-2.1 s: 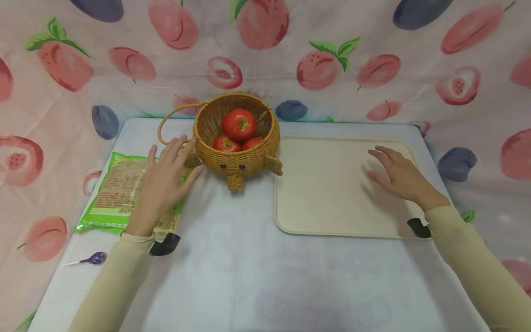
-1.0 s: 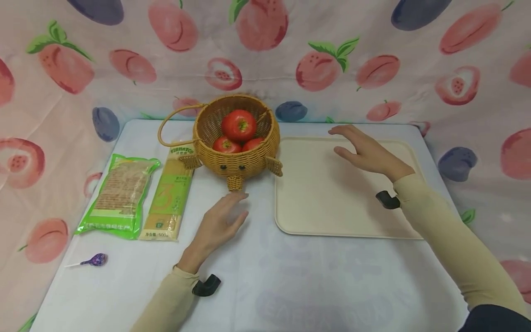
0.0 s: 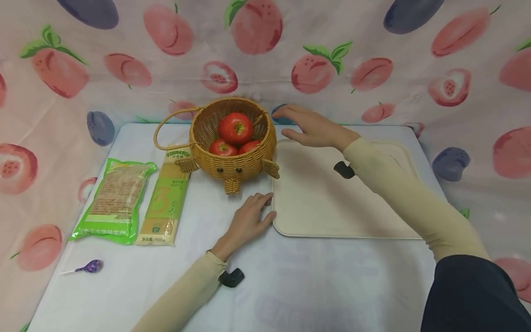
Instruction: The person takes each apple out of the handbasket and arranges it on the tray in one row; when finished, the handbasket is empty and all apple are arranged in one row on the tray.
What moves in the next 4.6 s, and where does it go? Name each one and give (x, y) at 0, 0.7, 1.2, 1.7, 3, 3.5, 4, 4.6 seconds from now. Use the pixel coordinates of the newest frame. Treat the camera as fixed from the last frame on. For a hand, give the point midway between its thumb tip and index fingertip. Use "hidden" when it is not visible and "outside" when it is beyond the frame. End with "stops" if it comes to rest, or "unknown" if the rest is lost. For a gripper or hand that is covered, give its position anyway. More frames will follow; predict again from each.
red apple: (236, 128) (236, 128) (234, 129) (235, 129) (239, 120) (249, 115) (261, 116) (274, 121)
right hand: (278, 126) (239, 128) (233, 131) (233, 130) (237, 117) (249, 112) (263, 111) (277, 116)

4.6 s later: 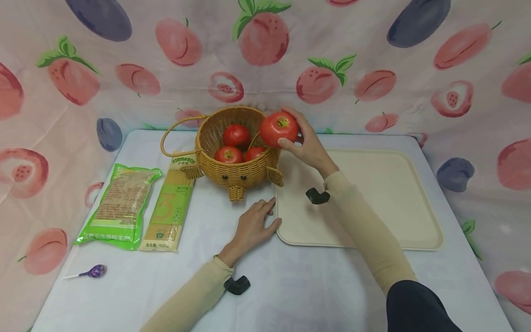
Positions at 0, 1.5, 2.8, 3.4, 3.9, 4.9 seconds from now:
red apple: (279, 130) (298, 166) (299, 175) (295, 176) stops
right hand: (282, 125) (299, 160) (299, 169) (308, 159) (295, 150) (249, 148)

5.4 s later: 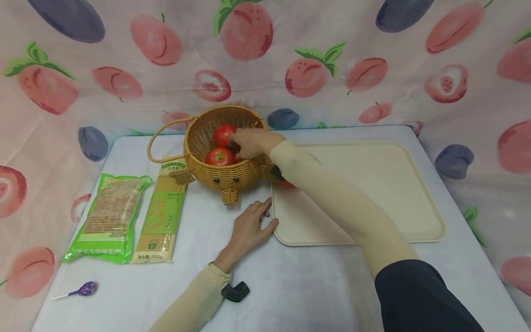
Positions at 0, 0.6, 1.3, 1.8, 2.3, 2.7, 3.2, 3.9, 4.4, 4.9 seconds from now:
red apple: hidden hidden (236, 154) (232, 148) (225, 141) (228, 139) (241, 136) (266, 137) (283, 144) (297, 149)
right hand: (234, 154) (239, 158) (234, 156) (225, 148) (218, 139) (223, 134) (238, 124) (265, 129) (282, 138) (294, 145)

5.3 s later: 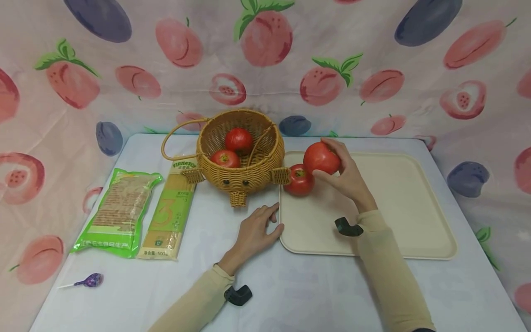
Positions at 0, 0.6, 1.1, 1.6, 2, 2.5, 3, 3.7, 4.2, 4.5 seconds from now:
red apple: (322, 160) (333, 166) (333, 173) (331, 179) stops
right hand: (318, 155) (328, 162) (328, 171) (326, 177) (324, 179) (323, 182) (323, 176) (298, 160) (265, 158) (255, 153)

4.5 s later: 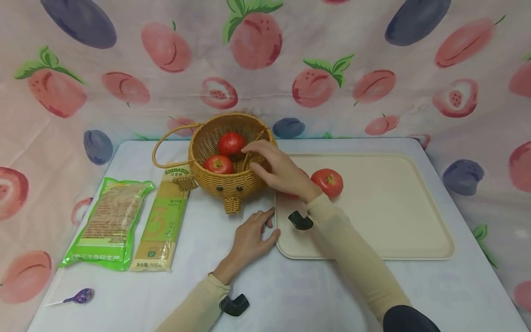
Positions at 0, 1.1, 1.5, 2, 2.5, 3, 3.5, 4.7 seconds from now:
red apple: (218, 165) (218, 165) (214, 166) (215, 167) (215, 167) (217, 168) (215, 165) (239, 141)
right hand: (248, 158) (217, 164) (210, 167) (213, 167) (213, 166) (214, 166) (209, 164) (234, 134)

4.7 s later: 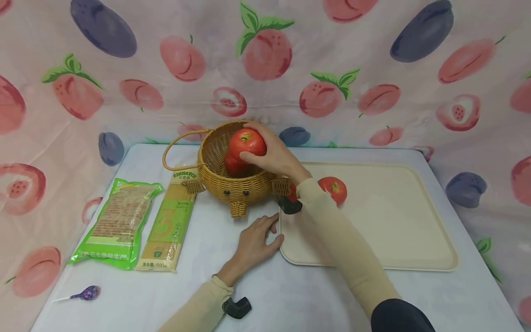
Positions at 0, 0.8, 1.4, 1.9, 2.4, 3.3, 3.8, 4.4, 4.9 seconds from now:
red apple: (247, 147) (270, 150) (292, 160) (310, 170) (328, 172) (349, 176) (364, 177) (364, 185) (362, 190)
right hand: (243, 140) (270, 143) (292, 153) (312, 163) (331, 166) (353, 170) (369, 169) (368, 176) (366, 181)

